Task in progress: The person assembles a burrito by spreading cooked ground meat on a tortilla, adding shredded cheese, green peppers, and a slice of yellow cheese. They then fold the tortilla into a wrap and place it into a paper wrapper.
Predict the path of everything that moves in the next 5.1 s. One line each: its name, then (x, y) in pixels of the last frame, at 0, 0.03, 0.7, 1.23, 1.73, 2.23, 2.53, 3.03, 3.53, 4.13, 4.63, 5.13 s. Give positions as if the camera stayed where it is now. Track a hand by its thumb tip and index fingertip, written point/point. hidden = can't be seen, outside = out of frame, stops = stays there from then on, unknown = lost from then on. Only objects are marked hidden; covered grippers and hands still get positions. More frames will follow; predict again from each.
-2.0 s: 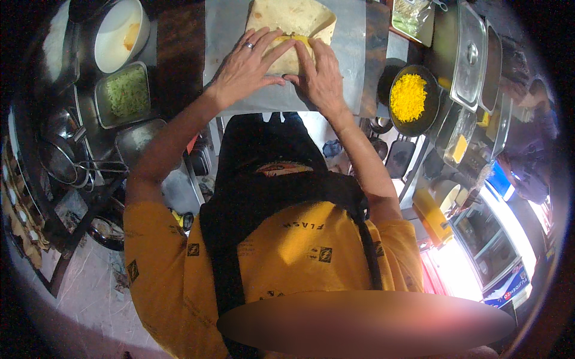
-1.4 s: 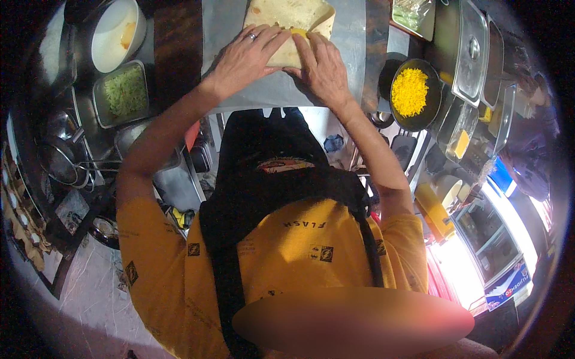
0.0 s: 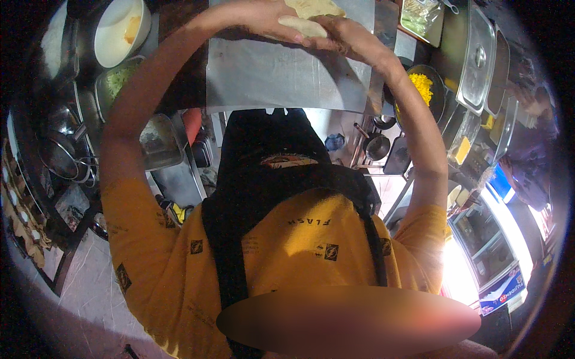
filled flour tortilla (burrito): (301, 20) (302, 20) (301, 24) (298, 32) (296, 32) (297, 34) (295, 30) (294, 31) (294, 34) (289, 44) (294, 46) (297, 47)
left hand: (297, 42)/(294, 26) (298, 42)/(294, 28) (303, 29)/(303, 13) (298, 40)/(299, 22) (301, 44)/(303, 26) (284, 33)/(282, 21) (291, 22)/(280, 12) (292, 7)/(281, 14) (295, 40)/(287, 8) (292, 61)/(277, 28) stops
right hand: (312, 45)/(312, 21) (313, 44)/(313, 21) (311, 42)/(313, 20) (307, 51)/(314, 25) (301, 57)/(307, 27) (300, 56)/(302, 30) (303, 45)/(304, 24) (300, 54)/(305, 12) (300, 52)/(301, 13) (293, 71)/(296, 27) (334, 49)/(353, 18) (314, 94)/(325, 64)

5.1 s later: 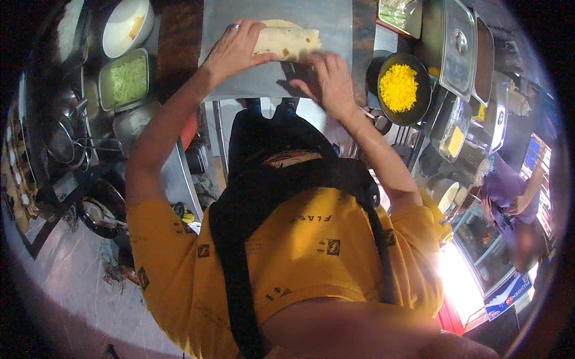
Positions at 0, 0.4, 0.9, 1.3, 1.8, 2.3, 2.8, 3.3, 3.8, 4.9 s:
translucent paper wrapper: (276, 65) (276, 65) (278, 63) (280, 28) (280, 27) (283, 29) (278, 26) (279, 24) (277, 26) (286, 24)
left hand: (274, 57)/(262, 25) (272, 59)/(265, 24) (265, 43)/(264, 25) (261, 35)/(264, 24) (250, 38)/(257, 23) (252, 35)/(258, 26) (243, 23)/(248, 13) (222, 26)/(219, 20) (213, 63)/(208, 60) (226, 44)/(232, 33)
right hand: (297, 84)/(306, 55) (297, 83)/(300, 52) (298, 93)/(292, 84) (309, 39)/(303, 27) (308, 38)/(302, 27) (356, 38)/(356, 26) (256, 60)/(258, 25) (257, 57)/(247, 31) stops

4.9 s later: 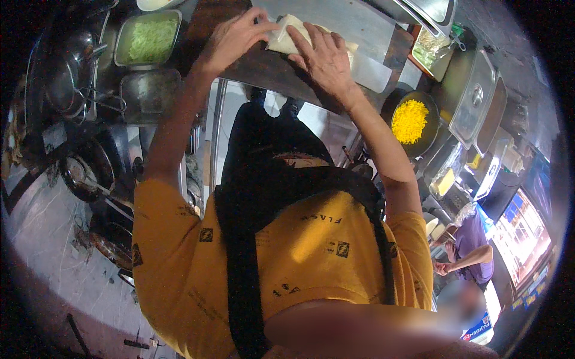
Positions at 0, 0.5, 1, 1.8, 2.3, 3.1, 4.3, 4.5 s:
translucent paper wrapper: (325, 32) (324, 31) (326, 30) (339, 32) (341, 33) (333, 35) (334, 30) (328, 24)
left hand: (264, 33)/(274, 25) (269, 15)/(262, 8) (273, 28)/(263, 26) (286, 43)/(296, 37) (286, 47)/(301, 33) (287, 56)/(305, 38) (292, 57)/(311, 39) (292, 58)/(313, 39)
right hand: (292, 55)/(289, 28) (292, 55)/(290, 28) (293, 54)/(292, 27) (293, 55)/(307, 33) (291, 55)/(307, 22) (353, 84)/(349, 71) (353, 66)/(359, 68) (359, 67)/(363, 63)

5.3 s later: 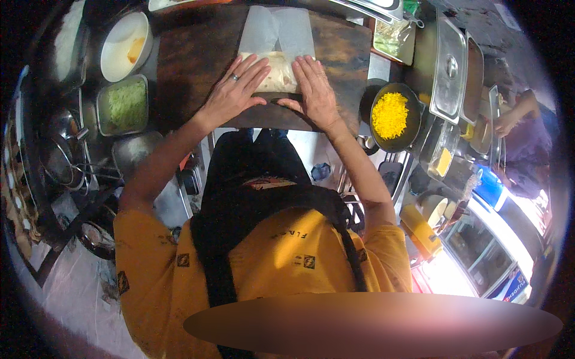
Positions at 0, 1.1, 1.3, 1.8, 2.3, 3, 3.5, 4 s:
filled flour tortilla (burrito): (277, 73) (280, 59) (278, 52) (276, 50) (270, 72) (269, 71) (276, 64) (274, 63)
translucent paper wrapper: (278, 49) (279, 39) (279, 37) (278, 37) (276, 54) stops
left hand: (261, 101)/(269, 66) (267, 72)/(270, 45) (266, 57)/(269, 44) (266, 52)/(266, 42) (263, 43)/(261, 28) (277, 34)/(271, 35) (276, 43)/(274, 42) (279, 41)/(276, 39)
right hand: (283, 96)/(295, 60) (295, 74)/(297, 52) (297, 65)/(305, 51) (293, 65)/(293, 44) (288, 88)/(290, 63) (289, 87)/(289, 64) (291, 72)/(289, 55) (283, 69)/(278, 42)

